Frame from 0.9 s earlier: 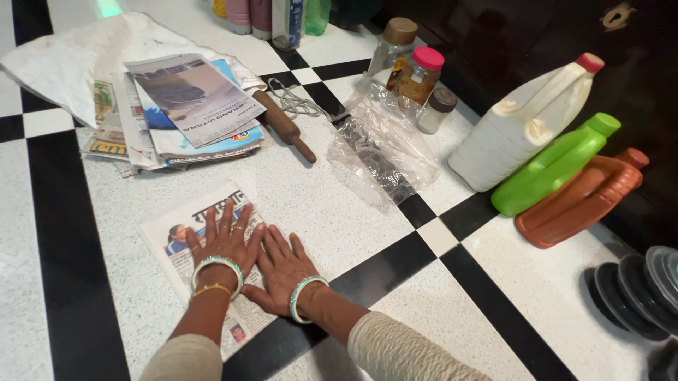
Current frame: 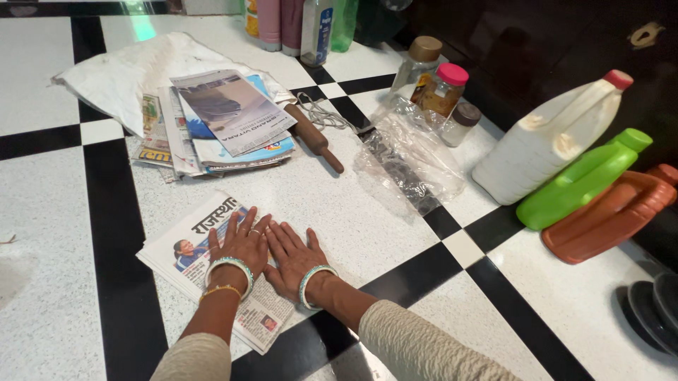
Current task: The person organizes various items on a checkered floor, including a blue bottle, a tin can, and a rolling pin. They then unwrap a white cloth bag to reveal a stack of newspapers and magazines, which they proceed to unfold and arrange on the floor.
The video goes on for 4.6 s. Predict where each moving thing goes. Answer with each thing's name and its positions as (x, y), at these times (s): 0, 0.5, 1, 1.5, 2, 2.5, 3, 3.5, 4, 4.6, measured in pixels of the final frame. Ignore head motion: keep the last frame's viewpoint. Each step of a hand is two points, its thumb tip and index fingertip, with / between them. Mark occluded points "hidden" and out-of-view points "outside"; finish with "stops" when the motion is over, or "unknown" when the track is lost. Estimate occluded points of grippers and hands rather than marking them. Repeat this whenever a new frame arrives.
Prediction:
newspaper with car advertisement: (232, 110) (232, 110) (232, 110) (225, 117) (232, 124) (221, 136) (252, 157) (252, 153) (250, 149) (264, 219)
left hand: (264, 239)/(267, 216) (257, 240)/(235, 204) (266, 237)/(237, 208) (253, 238)/(227, 207) (252, 235)/(226, 204) (247, 239)/(223, 210) (274, 230)/(223, 181) (252, 177)/(237, 132) (179, 112)/(166, 102) (175, 161)/(118, 141)
right hand: (266, 271)/(269, 231) (260, 248)/(267, 232) (233, 189)/(228, 168) (226, 191)/(232, 163) (256, 178)/(254, 171) (267, 127)/(267, 124) (318, 130)/(313, 137) (269, 103)/(266, 110) (299, 154)/(297, 134) (313, 148)/(306, 131)

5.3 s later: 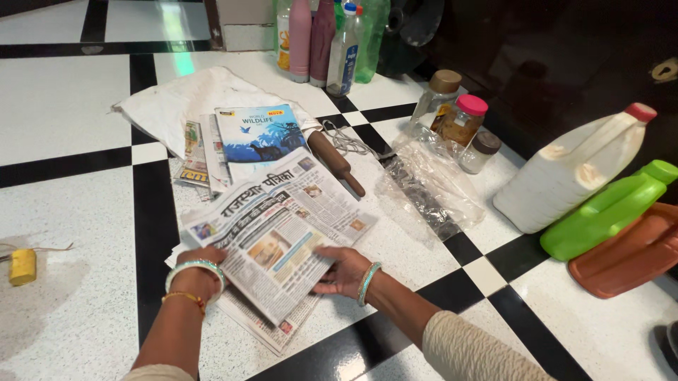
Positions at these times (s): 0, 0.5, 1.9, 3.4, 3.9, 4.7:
newspaper with car advertisement: (278, 231) (275, 237) (261, 259) (265, 258) (273, 258) (273, 234)
left hand: (224, 248)/(221, 252) (219, 265)/(215, 269) (265, 256)/(237, 234) (275, 252)/(267, 238) (246, 239)/(206, 229) (218, 203)/(201, 187)
right hand: (318, 250)/(313, 252) (321, 237)/(317, 240) (318, 269)/(318, 269) (313, 260)/(316, 249) (321, 252)/(318, 245) (329, 212)/(327, 202)

